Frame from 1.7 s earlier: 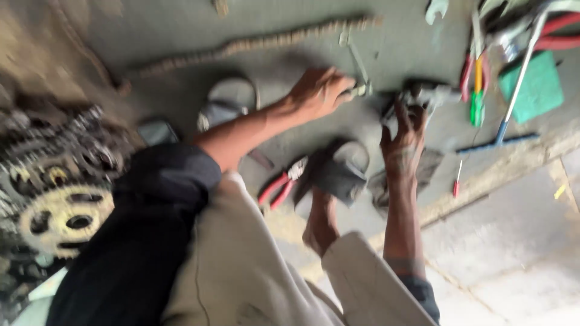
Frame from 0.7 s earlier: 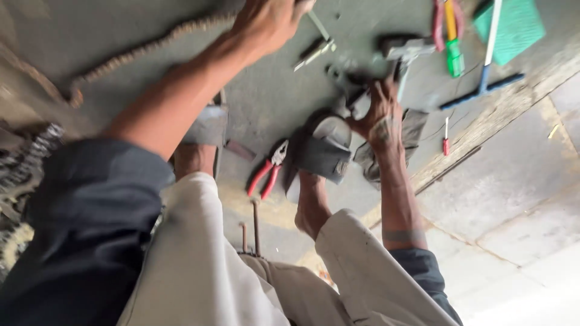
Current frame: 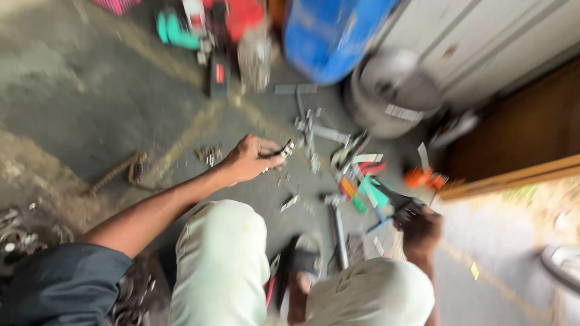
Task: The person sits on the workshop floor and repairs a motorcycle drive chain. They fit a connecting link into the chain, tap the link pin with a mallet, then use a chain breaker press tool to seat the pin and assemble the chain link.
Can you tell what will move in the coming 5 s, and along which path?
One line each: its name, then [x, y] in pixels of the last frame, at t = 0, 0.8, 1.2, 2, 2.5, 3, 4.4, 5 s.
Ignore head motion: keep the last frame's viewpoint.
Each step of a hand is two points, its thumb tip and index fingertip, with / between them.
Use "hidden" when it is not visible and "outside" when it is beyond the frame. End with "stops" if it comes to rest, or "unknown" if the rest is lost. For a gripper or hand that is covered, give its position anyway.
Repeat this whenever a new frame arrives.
rusty motorcycle drive chain: [138, 165] [214, 238] [245, 227] [334, 232] [308, 154] [309, 128] [309, 137] [307, 135]
grey chain breaker body with handle: [397, 203] [439, 132] [489, 110] [482, 107] [348, 132] [341, 120] [348, 117] [335, 128]
left hand: [282, 158]/[284, 158] [378, 120]/[391, 65] unknown
right hand: [428, 210]/[409, 204] [503, 113]/[479, 122] [563, 94]/[528, 115] [567, 89]/[521, 112] [357, 138]/[363, 116] [339, 141]/[353, 113] [382, 121]/[373, 117] [348, 123]/[348, 124]

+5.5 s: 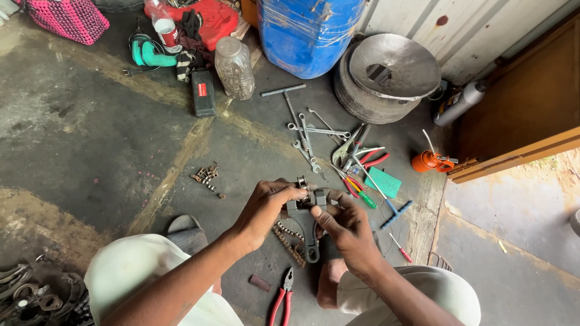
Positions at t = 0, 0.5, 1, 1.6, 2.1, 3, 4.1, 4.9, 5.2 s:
rusty motorcycle drive chain: [288, 239] [292, 236] [300, 239] [307, 246] [302, 243] [266, 218] [323, 285] [298, 242] [313, 178]
grey chain breaker body with handle: [306, 216] [309, 213] [314, 213] [322, 215] [313, 214] [301, 197] [359, 210] [311, 198] [309, 185]
left hand: [300, 191]/[311, 191] [298, 191]/[309, 190] [302, 193]/[309, 185] [303, 205]/[314, 190] [306, 198]/[311, 181] [295, 226]/[274, 214] [262, 171]/[253, 144] [316, 205]/[300, 175] [315, 190]/[312, 167]
right hand: [315, 211]/[313, 196] [317, 208]/[317, 192] [322, 204]/[323, 193] [308, 215]/[313, 187] [315, 202]/[313, 187] [302, 183]/[303, 164] [360, 192]/[361, 175] [322, 182]/[322, 170] [322, 175]/[321, 167]

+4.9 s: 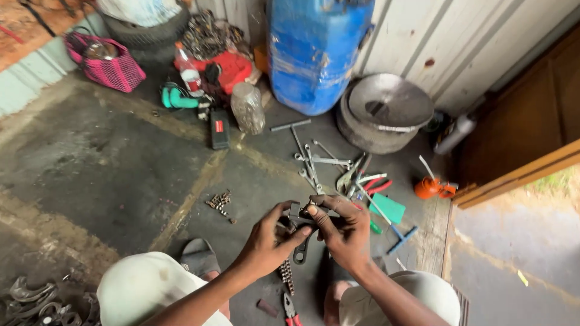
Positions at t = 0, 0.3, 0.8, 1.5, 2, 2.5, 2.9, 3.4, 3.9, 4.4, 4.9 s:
rusty motorcycle drive chain: [285, 270] [303, 206] [301, 201] [285, 224] [284, 225] [277, 213] [278, 213] [278, 215] [267, 233] [264, 261] [296, 272]
grey chain breaker body with handle: [302, 226] [299, 213] [298, 218] [303, 230] [305, 233] [307, 231] [308, 231] [309, 230] [306, 224] [317, 233] [307, 219]
left hand: [307, 233]/[293, 202] [305, 218]/[304, 195] [304, 221]/[302, 193] [303, 222]/[304, 217] [298, 215]/[300, 202] [301, 219]/[306, 204] [304, 220]/[305, 208] [303, 217]/[306, 209] [300, 213]/[301, 206] [306, 221]/[308, 215] [298, 209]/[301, 204]
right hand: [311, 211]/[312, 199] [311, 204]/[311, 196] [310, 204]/[314, 196] [307, 214]/[309, 205] [309, 213]/[310, 205] [308, 213]/[310, 205] [307, 214]/[307, 205] [306, 216]/[307, 207] [301, 215]/[301, 204] [358, 187]/[333, 145] [328, 205]/[325, 204]

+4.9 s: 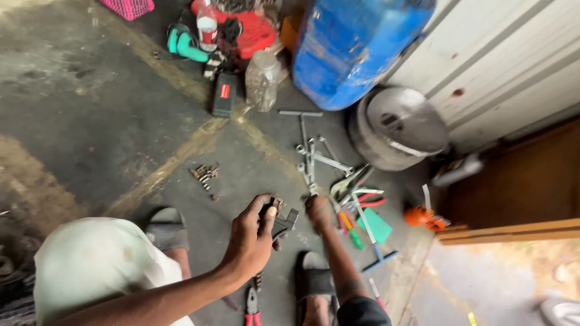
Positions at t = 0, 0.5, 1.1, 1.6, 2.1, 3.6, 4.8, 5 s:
rusty motorcycle drive chain: [258, 281] [269, 275] [238, 239] [273, 235] [286, 230] [301, 311] stops
grey chain breaker body with handle: [284, 223] [289, 221] [294, 225] [300, 271] [301, 262] [331, 243] stops
silver T-handle press screw: hidden [306, 220] [241, 165] [241, 165] [263, 148] hidden hidden hidden
left hand: [276, 210]/[281, 204] [282, 209]/[287, 204] [287, 209]/[289, 204] [289, 252]/[289, 244] [297, 257]/[296, 255] [325, 227]/[327, 223] [330, 232]/[331, 225] [329, 231]/[331, 225]
right hand: [308, 201]/[305, 200] [306, 232]/[306, 231] [325, 181]/[326, 178] [290, 183]/[288, 180] [269, 167]/[265, 162] [379, 268]/[385, 252] [363, 265]/[370, 246] [362, 262]/[367, 244]

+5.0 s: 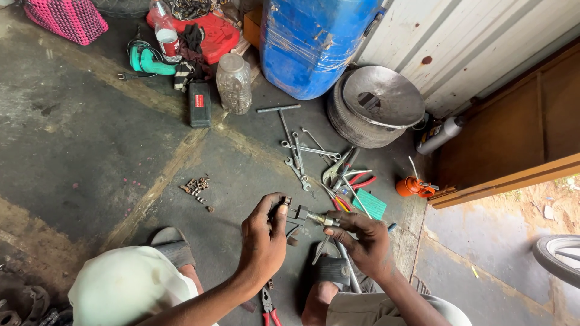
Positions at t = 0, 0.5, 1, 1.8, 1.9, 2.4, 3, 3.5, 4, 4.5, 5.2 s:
silver T-handle press screw: [323, 220] [320, 216] [318, 220] hidden [309, 230] [319, 230] [324, 228] [328, 223] hidden hidden hidden
right hand: [328, 234]/[331, 216] [331, 232]/[328, 219] [326, 261]/[325, 212] [328, 235]/[324, 211] [331, 233]/[324, 212] [322, 233]/[323, 211] [327, 228]/[326, 229] [329, 225]/[364, 179] [330, 222]/[335, 192] [328, 232]/[328, 208] [323, 230]/[324, 213]

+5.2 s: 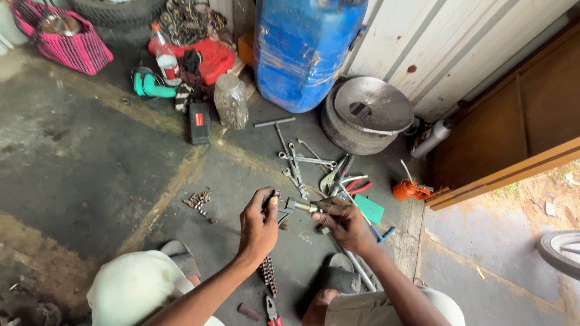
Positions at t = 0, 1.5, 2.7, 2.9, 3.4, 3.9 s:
rusty motorcycle drive chain: [268, 273] [278, 262] [275, 268] [272, 267] [275, 267] [274, 260]
right hand: [314, 218]/[315, 204] [316, 232]/[318, 195] [318, 246]/[323, 197] stops

